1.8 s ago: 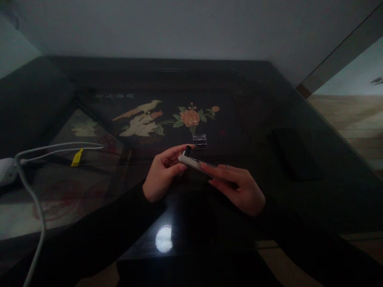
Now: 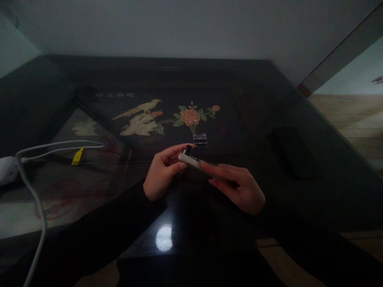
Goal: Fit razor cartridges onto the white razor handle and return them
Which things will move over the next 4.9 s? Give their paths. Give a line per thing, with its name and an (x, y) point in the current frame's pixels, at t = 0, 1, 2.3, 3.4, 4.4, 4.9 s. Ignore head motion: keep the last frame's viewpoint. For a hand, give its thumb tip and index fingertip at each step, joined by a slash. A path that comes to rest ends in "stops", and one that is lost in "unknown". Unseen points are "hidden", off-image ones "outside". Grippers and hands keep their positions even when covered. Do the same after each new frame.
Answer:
white razor handle: (199, 165) (199, 166) (202, 161) (204, 159) (204, 157) (201, 163)
right hand: (211, 181)/(199, 163) (211, 181)/(199, 163) (213, 175)/(201, 158) (214, 173)/(202, 156) (214, 172)/(202, 155) (212, 178)/(199, 161)

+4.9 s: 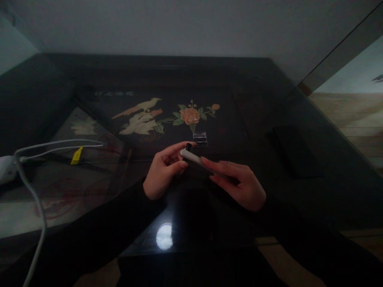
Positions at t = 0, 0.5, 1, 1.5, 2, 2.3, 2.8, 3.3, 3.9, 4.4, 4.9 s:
white razor handle: (200, 161) (204, 154) (199, 164) (204, 155) (199, 163) (204, 155) (198, 164) (204, 154) (200, 160) (203, 156) (198, 163)
right hand: (212, 177)/(199, 160) (214, 170)/(203, 153) (212, 178)/(198, 161) (214, 170)/(203, 152) (212, 176)/(198, 160) (214, 170)/(202, 152) (211, 179)/(198, 163) (214, 169)/(203, 151) (212, 175)/(199, 158) (214, 172)/(202, 154) (211, 178)/(198, 162)

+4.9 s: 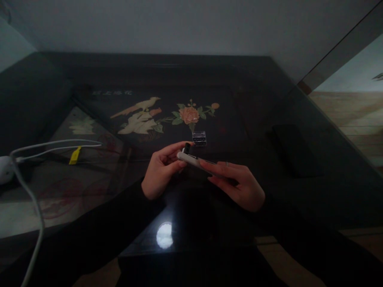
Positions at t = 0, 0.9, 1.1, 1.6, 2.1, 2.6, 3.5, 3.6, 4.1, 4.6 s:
white razor handle: (197, 163) (198, 162) (199, 159) (203, 153) (199, 160) (203, 153) (214, 144) (214, 143) (209, 152) (212, 153)
black and grey razor: (196, 158) (197, 157) (197, 161) (198, 160) (197, 161) (198, 160) (199, 160) (200, 160) (202, 160) (204, 161)
left hand: (191, 163)/(190, 144) (190, 161)/(191, 143) (190, 162)/(191, 143) (189, 164)/(190, 146) (190, 162)/(190, 144) (190, 163)/(191, 145) (187, 153)/(185, 141) (189, 154)/(186, 142) (194, 157)/(189, 139) (196, 156)/(192, 137)
right hand: (210, 178)/(197, 161) (210, 179)/(197, 160) (210, 176)/(198, 158) (213, 170)/(202, 151) (210, 177)/(198, 159) (211, 171)/(201, 152) (224, 150)/(221, 149) (224, 149)/(222, 150) (218, 155)/(216, 156) (212, 148)/(211, 150)

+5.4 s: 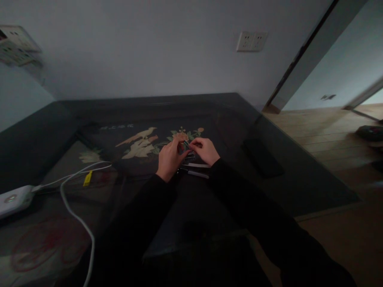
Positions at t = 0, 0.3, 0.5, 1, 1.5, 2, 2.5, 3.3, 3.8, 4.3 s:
left hand: (189, 150)/(184, 143) (182, 145)/(183, 147) (183, 147)/(183, 148) (183, 151)/(185, 151) (183, 152)/(185, 153) (183, 152)/(186, 152) (183, 153)/(185, 152) (186, 153)/(187, 152) stops
right hand: (188, 146)/(189, 148) (188, 146)/(190, 148) (189, 146)/(190, 148) (190, 150)/(191, 151) (189, 151)/(190, 151) (190, 150)/(190, 151) (190, 150)/(190, 150) (193, 160)/(190, 149) stops

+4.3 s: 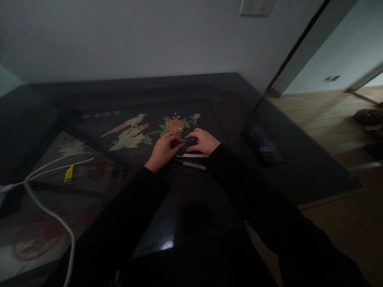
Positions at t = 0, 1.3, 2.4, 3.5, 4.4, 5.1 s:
razor blade cartridge: (185, 143) (185, 144) (184, 144) (181, 169) (181, 165) (181, 165)
left hand: (182, 144)/(182, 143) (182, 144)/(182, 144) (182, 143)/(181, 145) (182, 168)/(179, 171) (182, 165)/(181, 167) (176, 165)/(191, 162)
right hand: (187, 151)/(185, 140) (186, 151)/(185, 140) (186, 151)/(185, 139) (187, 170)/(178, 177) (183, 167)/(179, 163) (183, 167)/(184, 162)

